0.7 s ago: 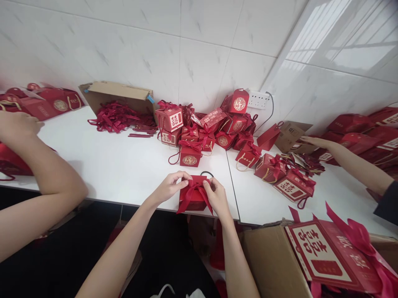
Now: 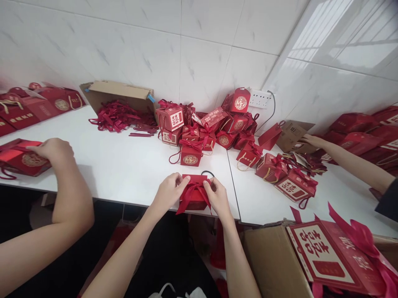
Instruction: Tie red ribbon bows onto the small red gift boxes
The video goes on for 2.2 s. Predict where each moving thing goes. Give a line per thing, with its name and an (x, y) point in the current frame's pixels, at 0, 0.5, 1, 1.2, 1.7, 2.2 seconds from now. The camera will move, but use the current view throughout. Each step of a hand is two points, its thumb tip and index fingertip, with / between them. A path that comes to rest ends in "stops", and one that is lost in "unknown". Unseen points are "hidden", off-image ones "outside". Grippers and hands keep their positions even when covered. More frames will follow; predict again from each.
left hand: (187, 176)/(181, 186) (185, 179)/(179, 189) (195, 181)/(196, 181) (197, 187)/(199, 187) (197, 187)/(198, 189) (187, 180)/(183, 186)
right hand: (205, 181)/(205, 187) (207, 182)/(210, 190) (211, 192)/(215, 208) (206, 200)/(213, 211) (213, 205)/(220, 216) (205, 181)/(209, 193)

